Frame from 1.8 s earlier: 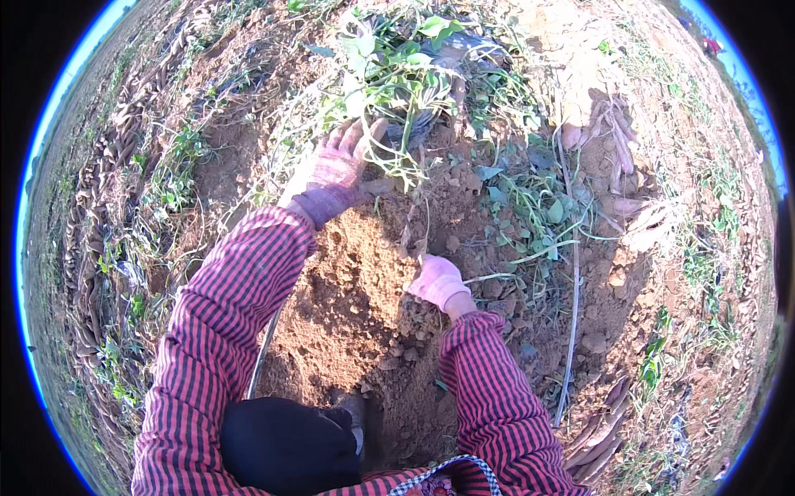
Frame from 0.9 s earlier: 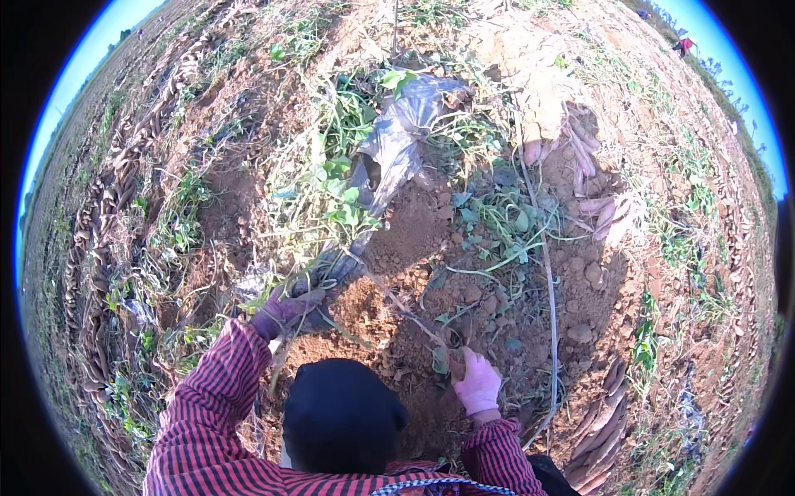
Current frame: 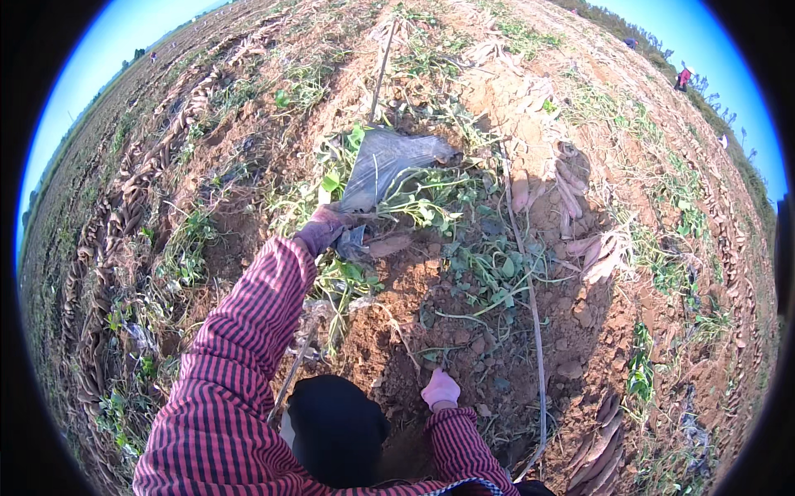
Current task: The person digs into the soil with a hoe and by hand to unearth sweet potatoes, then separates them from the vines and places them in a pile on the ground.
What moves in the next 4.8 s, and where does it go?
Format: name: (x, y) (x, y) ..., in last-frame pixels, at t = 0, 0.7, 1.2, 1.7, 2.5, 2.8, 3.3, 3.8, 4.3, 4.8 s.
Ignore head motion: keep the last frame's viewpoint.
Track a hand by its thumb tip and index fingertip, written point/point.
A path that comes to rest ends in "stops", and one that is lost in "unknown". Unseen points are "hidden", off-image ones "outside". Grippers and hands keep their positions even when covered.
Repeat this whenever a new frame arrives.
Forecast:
black plastic mulch sheet: (376, 171) (290, 282) (290, 282) (290, 282) (290, 282) (290, 282) (290, 282) (290, 282) (253, 263) (256, 278)
long tapered sweet potato: hidden (273, 385) (273, 385) (273, 385) (261, 389) (244, 280) (419, 333) (388, 335) hidden hidden
small dirt-covered sweet potato: (388, 246) (223, 309) (397, 409) hidden hidden hidden hidden hidden hidden hidden
sweet potato with stringy roots: hidden (341, 333) (341, 333) (341, 333) (417, 365) (386, 390) (419, 350) (405, 352) hidden hidden
left hand: (357, 222)/(359, 218) (236, 318)/(233, 300) (404, 413)/(402, 408) (257, 379)/(263, 371) (254, 391)/(254, 382) (273, 311)/(283, 304) (406, 369)/(409, 360) (369, 401)/(364, 394) (223, 246)/(227, 248) (355, 263)/(349, 262)
right hand: (428, 389)/(436, 378) (419, 391)/(427, 370) (379, 385)/(388, 387) (600, 402)/(615, 398) (449, 379)/(455, 350) (431, 384)/(422, 375) (437, 337)/(421, 325) (401, 352)/(409, 319) (594, 363)/(609, 358) (371, 249)/(386, 253)

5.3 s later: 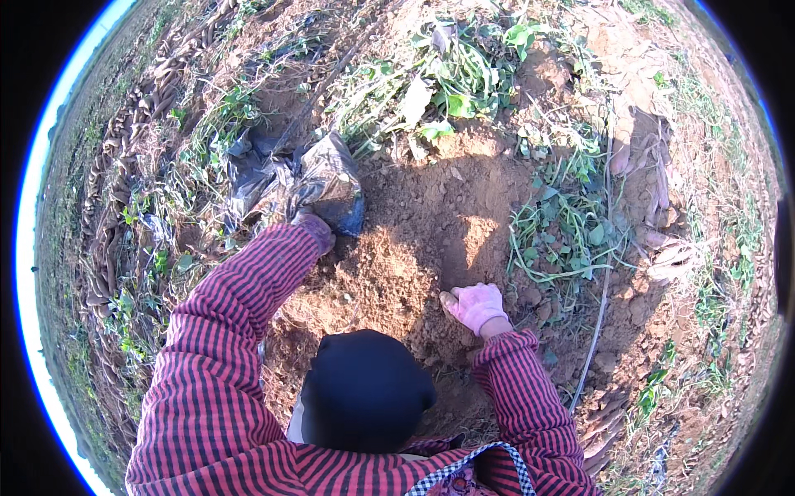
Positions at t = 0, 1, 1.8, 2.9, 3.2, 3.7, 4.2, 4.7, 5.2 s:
black plastic mulch sheet: (304, 184) (248, 169) (248, 169) (248, 169) (248, 169) (248, 169) hidden hidden hidden
fan-shaped sweet potato cluster: (668, 255) (668, 255) (668, 255) (668, 255) (668, 255) (668, 255) (659, 263) (664, 250) (619, 268)
left hand: (338, 231)/(335, 230) (439, 250)/(424, 244) (417, 286)/(417, 280) (469, 226)/(451, 218) (402, 247)/(385, 237) (514, 248)/(499, 231) (520, 277)/(508, 257) (537, 269)/(526, 257) (533, 261)/(526, 253)
right hand: (444, 296)/(457, 301) (467, 248)/(479, 249) (582, 396)/(586, 382) (565, 334)/(565, 326) (518, 239)/(522, 233) (602, 293)/(599, 290) (689, 252)/(695, 259) (686, 247)/(691, 255) (566, 323)/(571, 319)

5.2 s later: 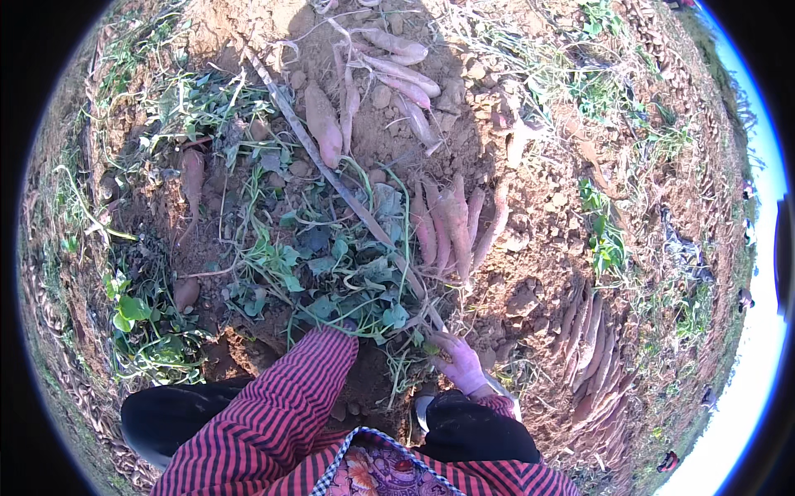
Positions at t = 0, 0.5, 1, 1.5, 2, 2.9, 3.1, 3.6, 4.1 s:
fan-shaped sweet potato cluster: (447, 226) (449, 233) (425, 221) (437, 231) (435, 256) (503, 263) (470, 257) (585, 311) (574, 302)
slender curved sweet potato: (494, 223) (498, 243) (480, 222) (478, 273) (560, 295) (568, 305) stops
left hand: (369, 315)/(360, 311) (433, 278)/(431, 283) (462, 290)/(453, 266) (452, 322)/(447, 316) (419, 331)/(423, 308) (470, 317)/(460, 297) (475, 334)/(473, 317) (403, 318)/(396, 301) (412, 334)/(405, 312)
right hand: (437, 354)/(442, 338) (447, 404)/(446, 402) (443, 400)/(442, 401) (504, 350)/(494, 341) (542, 304)/(563, 287) (504, 295)/(504, 260) (477, 308)/(505, 262) (564, 325)/(592, 313) (485, 309)/(493, 295)

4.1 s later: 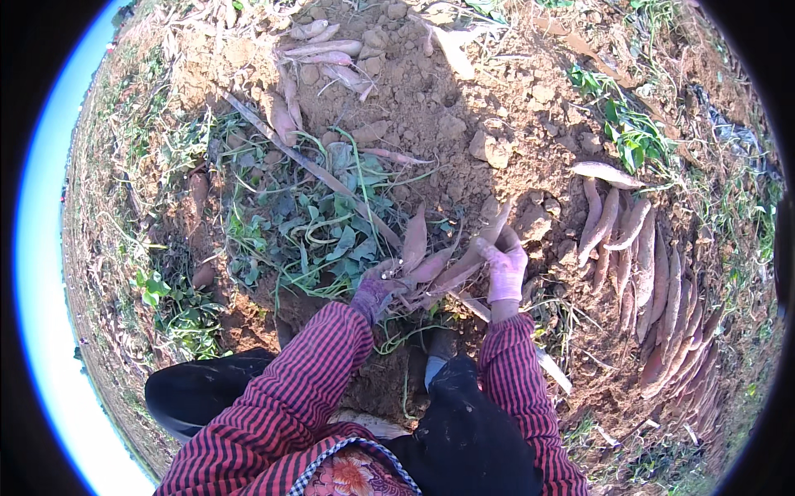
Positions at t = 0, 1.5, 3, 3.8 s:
pale pointed sweet potato: (453, 53) (453, 53) (444, 37) (503, 151)
left hand: (406, 284)/(402, 263) (484, 123)/(499, 113) (449, 53)/(429, 26) (429, 178)/(429, 158)
right hand: (482, 241)/(495, 224) (606, 223)/(640, 204) (550, 241)/(555, 232) (487, 162)/(523, 135)

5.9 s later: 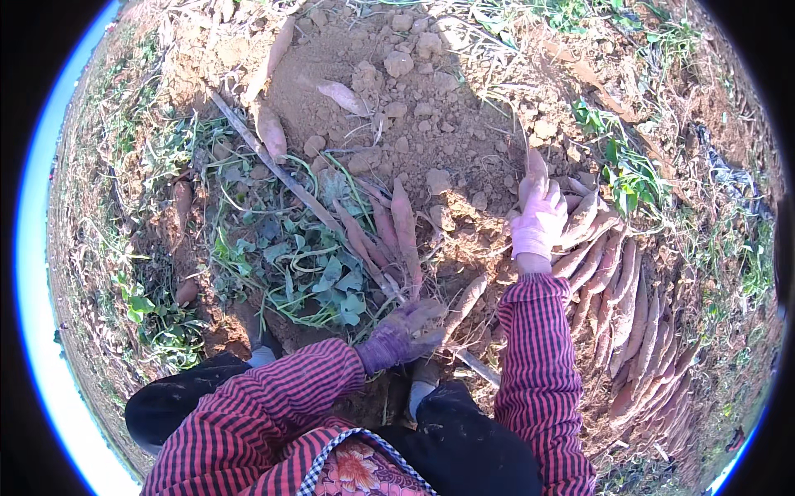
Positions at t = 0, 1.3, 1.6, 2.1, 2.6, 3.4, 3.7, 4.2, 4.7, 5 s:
cluster of slim sweet potatoes: (391, 236) (396, 253) (375, 266) (379, 262) (401, 262) (434, 256) (346, 331) (506, 189) hidden hidden
tapered pink sweet potato: (342, 97) (342, 97) (342, 97) (342, 97) (342, 97) (342, 97) (342, 97) (342, 97) (329, 91) (309, 146)
left hand: (433, 328)/(433, 304) (444, 306)/(441, 299) (412, 361)/(420, 342) (388, 296)/(363, 272) (412, 314)/(389, 275) (434, 331)/(428, 308) (406, 359)/(397, 342) (289, 148)/(278, 139) (305, 145)/(262, 143) (286, 168)/(281, 162)
right hand: (503, 210)/(527, 172) (440, 257)/(454, 218) (462, 217)/(475, 176) (459, 302)/(494, 273) (399, 279)/(399, 256) (393, 302)/(400, 261) (382, 309)/(357, 273) (487, 219)/(496, 188) (340, 125)/(349, 89) (338, 183)/(354, 149)

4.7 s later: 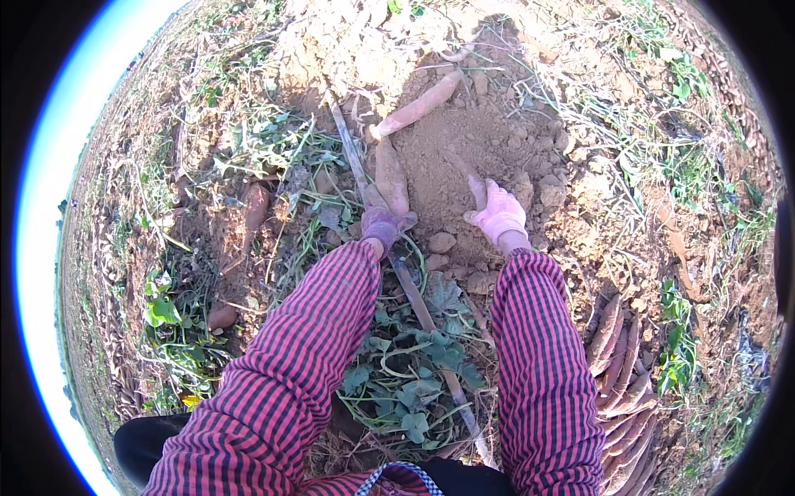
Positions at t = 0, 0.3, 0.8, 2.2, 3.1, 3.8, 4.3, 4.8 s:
large plump sweet potato: (390, 180) (383, 202) (585, 329) (585, 329) (585, 329) (585, 329) (585, 329) hidden
tapered pink sweet potato: (475, 184) (445, 248) (632, 339) (634, 333) hidden hidden hidden hidden
tangle of green vines: (180, 341) (180, 341) (180, 341) (180, 341) (171, 326) (178, 361) (171, 351) (153, 375)
thick brown sweet potato: (222, 317) (222, 317) (222, 317) (222, 317) hidden hidden hidden (254, 340)
left hand: (414, 217)/(366, 188) (383, 231)/(378, 219) (547, 198)/(539, 187) (528, 198)/(519, 192) (232, 341)/(224, 312) (136, 328)/(134, 319) (217, 341)/(193, 309) (150, 387)/(141, 375)
right hand: (465, 222)/(487, 185) (453, 296)/(476, 262) (606, 357)/(634, 343) (601, 356)/(633, 342) (608, 432)/(617, 417) outside/(622, 477) (254, 297)/(264, 279) (269, 350)/(296, 306)

